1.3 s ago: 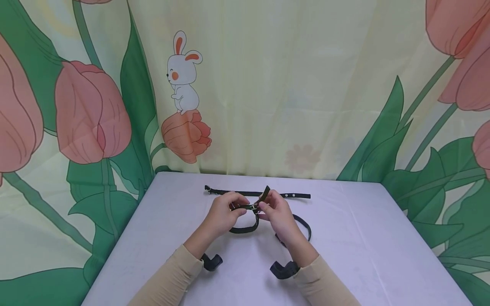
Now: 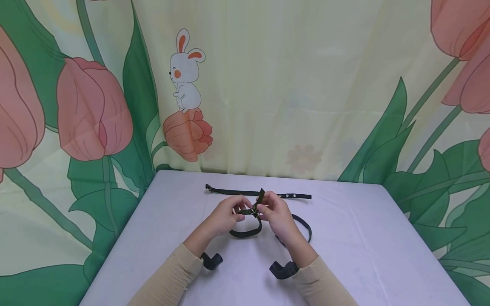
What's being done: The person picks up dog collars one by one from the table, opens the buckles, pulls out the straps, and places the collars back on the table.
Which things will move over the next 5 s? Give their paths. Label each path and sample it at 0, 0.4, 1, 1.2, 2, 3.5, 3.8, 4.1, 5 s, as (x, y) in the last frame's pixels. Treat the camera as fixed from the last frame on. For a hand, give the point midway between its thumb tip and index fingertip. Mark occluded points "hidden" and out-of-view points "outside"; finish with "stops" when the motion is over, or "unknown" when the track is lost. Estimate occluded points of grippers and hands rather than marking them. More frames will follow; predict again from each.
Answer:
left hand: (250, 214) (250, 215) (251, 213) (251, 213) (250, 211) (244, 204) stops

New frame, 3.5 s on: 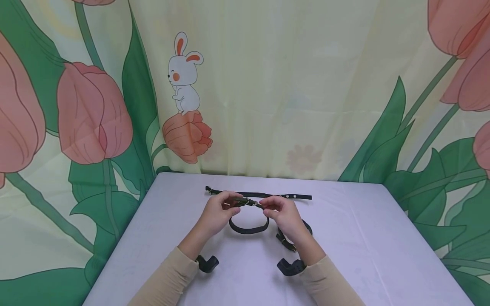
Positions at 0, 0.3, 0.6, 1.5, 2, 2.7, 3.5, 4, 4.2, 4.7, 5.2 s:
black dog collar: (249, 230) (249, 231) (250, 231) (251, 232) (250, 232) (251, 238) (252, 224) (253, 220) (253, 217) (255, 212) (256, 207)
left hand: (244, 205) (244, 206) (245, 206) (246, 206) (244, 205) (242, 203) (229, 197) (222, 193) (220, 192) (216, 191) (212, 190)
right hand: (265, 208) (265, 209) (260, 207) (264, 207) (262, 208) (260, 211) (279, 199) (290, 194) (293, 192) (300, 189) (309, 188)

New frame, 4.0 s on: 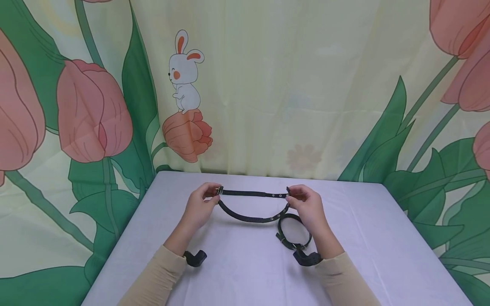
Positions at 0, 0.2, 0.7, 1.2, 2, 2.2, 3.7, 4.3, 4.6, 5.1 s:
black dog collar: (253, 219) (253, 217) (255, 212) (257, 206) (258, 202) stops
left hand: (223, 192) (220, 191) (216, 190) (212, 189) (209, 188) (208, 188) (204, 193) stops
right hand: (290, 194) (293, 192) (301, 189) (309, 187) (315, 190) (316, 190) (314, 198) (318, 199) (320, 200) (325, 201)

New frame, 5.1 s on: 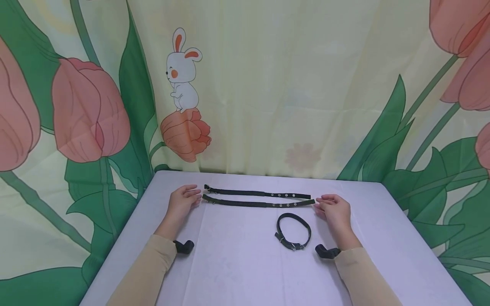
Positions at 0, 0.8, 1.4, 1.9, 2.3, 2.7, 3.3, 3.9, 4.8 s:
left hand: (199, 192) (209, 188) (239, 199) (255, 208) (265, 214) (273, 220) (282, 230) (285, 237) (283, 237)
right hand: (324, 200) (320, 200) (311, 207) (309, 215) (307, 222) (304, 230) (302, 240) (298, 247) (296, 245)

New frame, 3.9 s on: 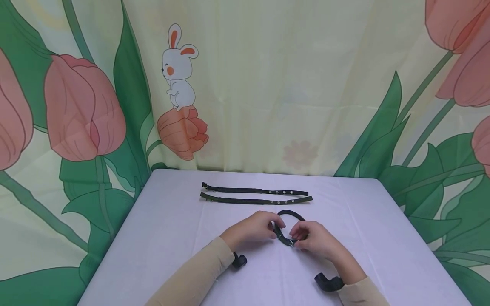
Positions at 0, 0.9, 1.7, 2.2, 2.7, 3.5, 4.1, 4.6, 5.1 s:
black dog collar: (289, 228) (288, 227) (286, 223) (285, 221) (284, 220) (280, 219) (278, 221) (277, 220) (275, 218)
left hand: (283, 234) (281, 234) (280, 231) (281, 227) (282, 223) (281, 218) (280, 214) (280, 212) (279, 210)
right hand: (296, 244) (294, 241) (295, 233) (294, 228) (295, 223) (291, 218) (288, 215) (287, 212) (285, 211)

